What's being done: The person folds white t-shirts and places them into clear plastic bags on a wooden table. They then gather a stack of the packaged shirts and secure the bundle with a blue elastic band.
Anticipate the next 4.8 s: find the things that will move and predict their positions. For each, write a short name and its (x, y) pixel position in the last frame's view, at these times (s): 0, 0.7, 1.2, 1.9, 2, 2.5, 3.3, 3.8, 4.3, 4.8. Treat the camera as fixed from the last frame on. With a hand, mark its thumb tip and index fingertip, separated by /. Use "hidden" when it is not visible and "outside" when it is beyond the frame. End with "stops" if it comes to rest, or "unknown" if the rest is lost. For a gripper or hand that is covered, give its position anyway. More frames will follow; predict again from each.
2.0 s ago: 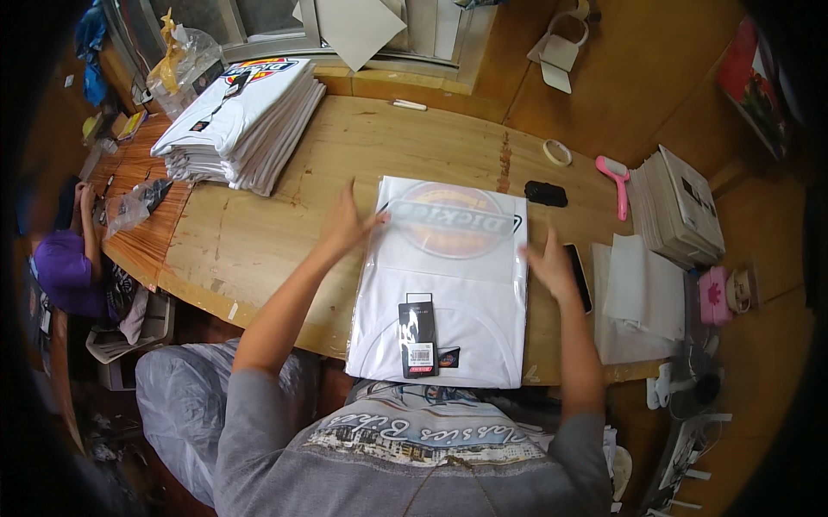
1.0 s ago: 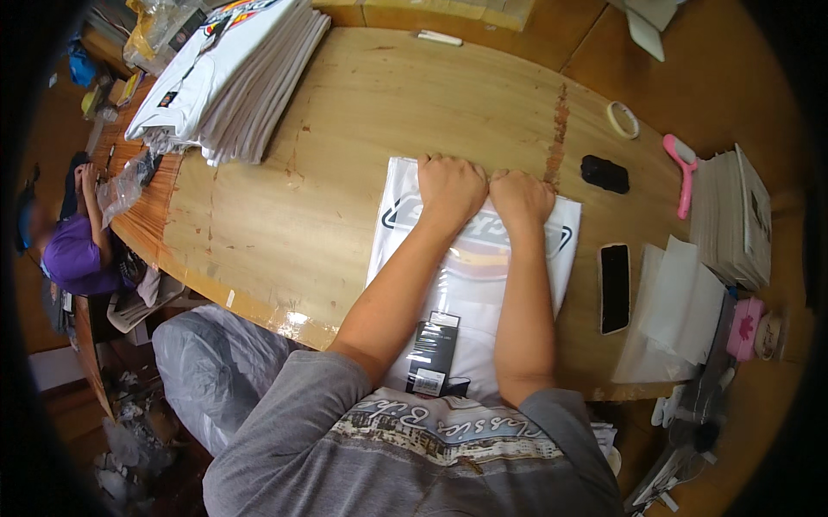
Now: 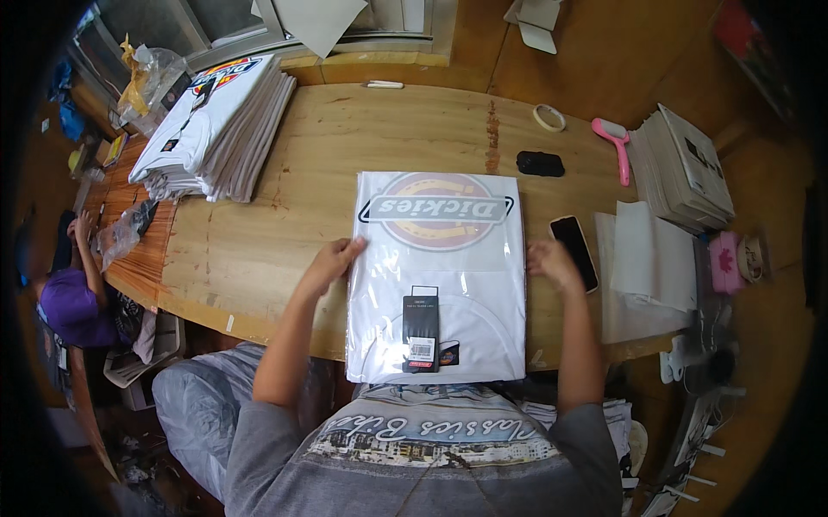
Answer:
stack of bagged white t-shirts: (437, 274) (415, 262) (422, 265) (424, 360) (428, 361) (440, 278) (426, 293) (402, 270) (417, 248) (445, 274)
single bagged white t-shirt with hang tag: hidden (513, 256) (577, 225) (431, 252) (438, 252) (447, 270) (440, 262) (432, 273) (447, 278) (479, 323)
left hand: (362, 240)/(359, 251) (351, 243)/(350, 241) (368, 235)/(362, 232) (366, 229)/(361, 225) (378, 249)/(369, 224) (402, 173)/(389, 140) (400, 177)/(390, 191) (400, 170)/(396, 168) (409, 206)/(404, 191) (428, 228)/(414, 187)
right hand: (532, 246)/(526, 246) (501, 247)/(502, 237) (593, 202)/(578, 178) (471, 198)/(483, 166) (508, 230)/(531, 214) (506, 157)/(510, 156) (455, 183)/(457, 196) (463, 162)/(465, 157) (501, 273)/(504, 256) (535, 482)/(542, 468)

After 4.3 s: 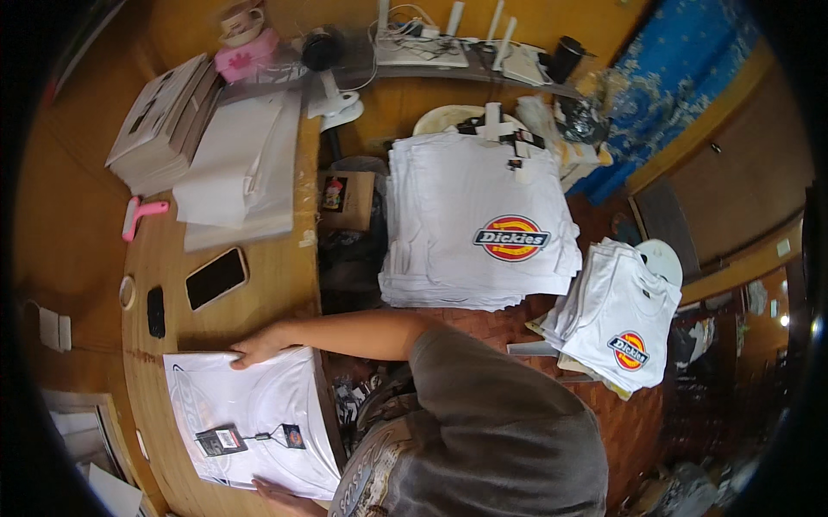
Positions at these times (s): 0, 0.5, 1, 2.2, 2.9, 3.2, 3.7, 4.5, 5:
clear plastic bag of fabric scraps with brown tape: (582, 114) (582, 114) (597, 101) (596, 99) (636, 136) (648, 155) (585, 172) (379, 216) (365, 222)
left hand: (219, 440)/(212, 441) (204, 460)/(185, 466) (395, 269)/(359, 270) (509, 164)/(507, 139) (505, 209)/(493, 185) (553, 212)/(542, 202) (533, 194)/(484, 169) (389, 258)/(379, 255) (368, 283)/(360, 282)
right hand: (234, 371)/(231, 353) (466, 264)/(450, 256) (590, 116)/(602, 105) (574, 101)/(574, 97) (669, 106)/(667, 102) (654, 139)/(648, 137) (633, 158)/(629, 166) (387, 122)/(386, 120) (402, 177)/(404, 179)

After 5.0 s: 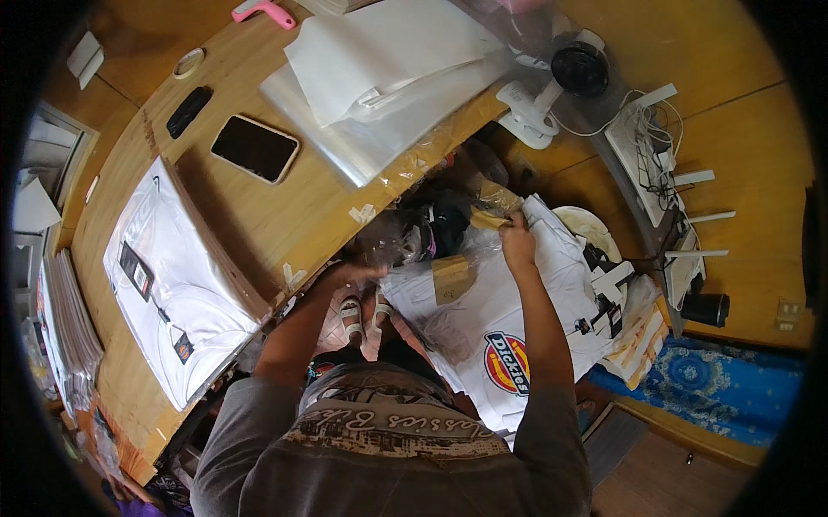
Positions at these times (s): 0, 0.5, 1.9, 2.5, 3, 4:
clear plastic bag of fabric scraps with brown tape: (437, 235) (464, 225) (445, 235) (461, 232) (475, 221) (477, 208)
left hand: (384, 273)/(382, 259) (408, 245)/(403, 236) (371, 276)/(368, 272) (371, 282)/(366, 266) (434, 271)/(434, 246) (493, 235)/(491, 214)
right hand: (508, 232)/(507, 234) (539, 219)/(540, 224) (419, 186)/(416, 176) (473, 225)/(459, 221) (425, 245)/(417, 231) (487, 224)/(481, 203)

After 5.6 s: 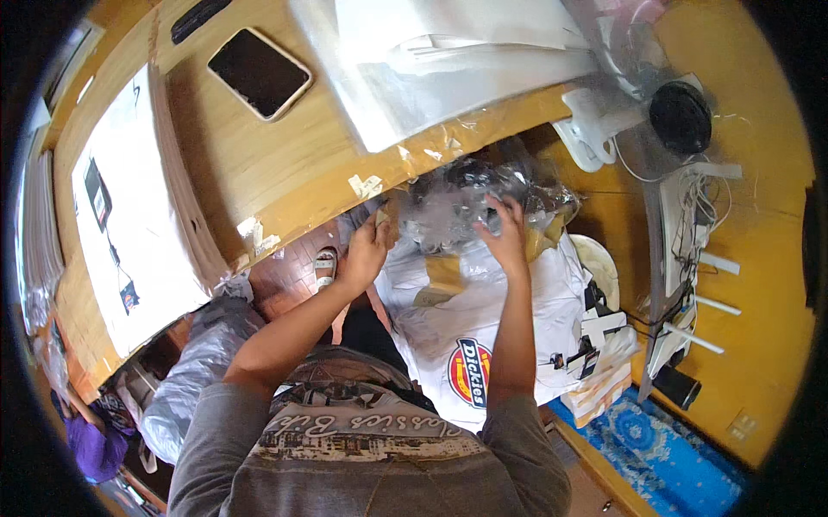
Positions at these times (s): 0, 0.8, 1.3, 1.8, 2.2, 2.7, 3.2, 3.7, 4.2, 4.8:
clear plastic bag of fabric scraps with brown tape: (466, 220) (457, 221) (453, 220) (424, 205) (428, 211) (427, 212) (455, 210) (448, 217) (449, 212) (456, 215)
roll of blue elastic band: hidden hidden hidden hidden hidden hidden (486, 189) (511, 226) (604, 300) hidden
left hand: (383, 222)/(385, 216) (360, 232)/(366, 236) (368, 237)/(370, 234) (356, 237)/(355, 230) (349, 255)/(350, 254) (363, 267)/(360, 260) (404, 240)/(402, 238) (403, 254)/(395, 250) (378, 293)/(371, 270) (465, 244)/(467, 244)
right hand: (480, 227)/(484, 204) (455, 189)/(466, 176) (403, 219)/(405, 201) (431, 198)/(430, 191) (462, 212)/(462, 193) (454, 211)/(454, 204) (492, 202)/(508, 186) (524, 243)/(532, 226) (629, 328)/(632, 299) (706, 485)/(718, 463)

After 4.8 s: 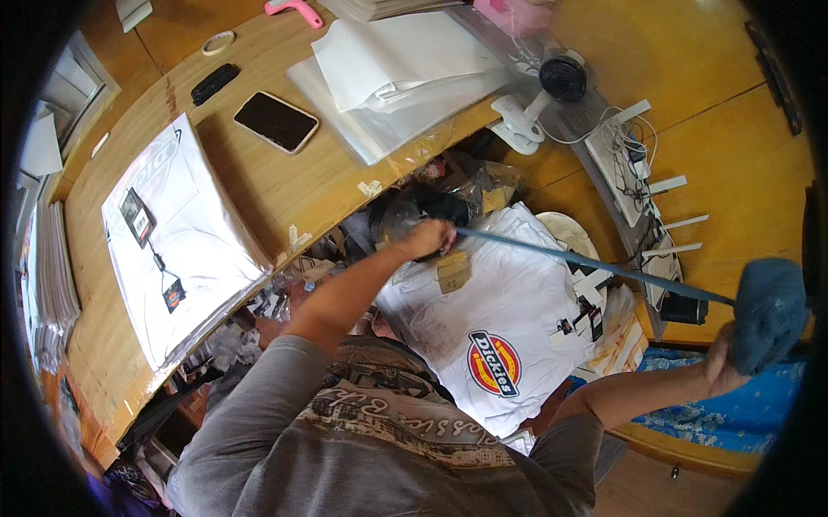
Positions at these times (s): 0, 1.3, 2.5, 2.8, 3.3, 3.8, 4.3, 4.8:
clear plastic bag of fabric scraps with brown tape: (437, 217) (430, 238) stops
roll of blue elastic band: (768, 314) (491, 199) (478, 222) (480, 232) (476, 227) (483, 250) (476, 230) (416, 250)
left hand: (450, 238)/(452, 238) (468, 196)/(465, 188) (482, 97)/(486, 95) (505, 160)/(501, 149) (471, 163)/(464, 169) (414, 239)/(409, 248) (550, 104)/(524, 102) (348, 310)/(355, 293)
right hand: (742, 324)/(743, 309) (531, 187)/(528, 178) (520, 182)/(513, 164) (543, 174)/(533, 139) (537, 170)/(532, 156) (698, 169)/(695, 162) (565, 120)/(534, 102) (300, 123)/(300, 124)

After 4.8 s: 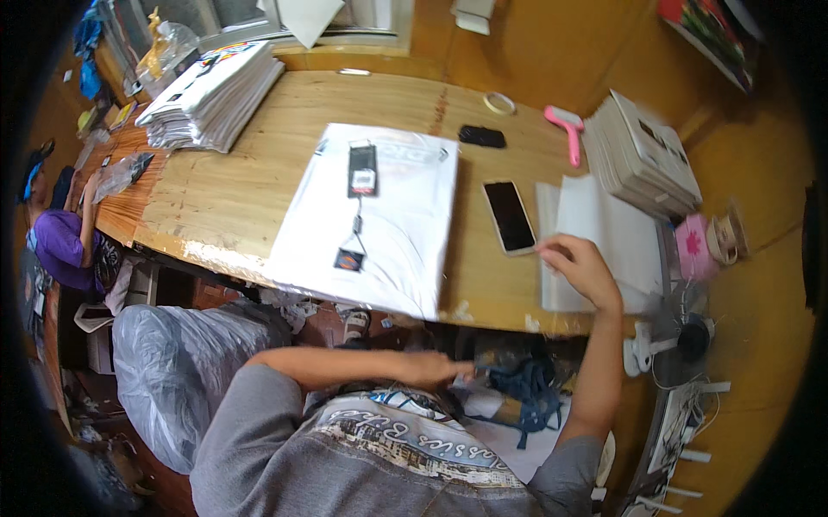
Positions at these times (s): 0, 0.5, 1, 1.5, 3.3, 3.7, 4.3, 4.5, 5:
roll of blue elastic band: (528, 388) (525, 382) (523, 377) (521, 372) (559, 419) (548, 421) (537, 411) stops
small white thread snips: (353, 71) (353, 71) (359, 88) (537, 227) (750, 419) hidden (493, 437) (495, 434) (496, 430)
left hand: (448, 385)/(463, 379) (368, 378)/(374, 376) (335, 389)/(340, 387) (448, 393)/(463, 388) (482, 384)/(486, 381) (452, 372)/(454, 369) (483, 374)/(494, 372) (477, 397)/(500, 392) (477, 412)/(506, 407)
right hand: (547, 254)/(543, 251) (380, 87)/(380, 78) (370, 89)/(372, 87) (540, 242)/(538, 230) unknown

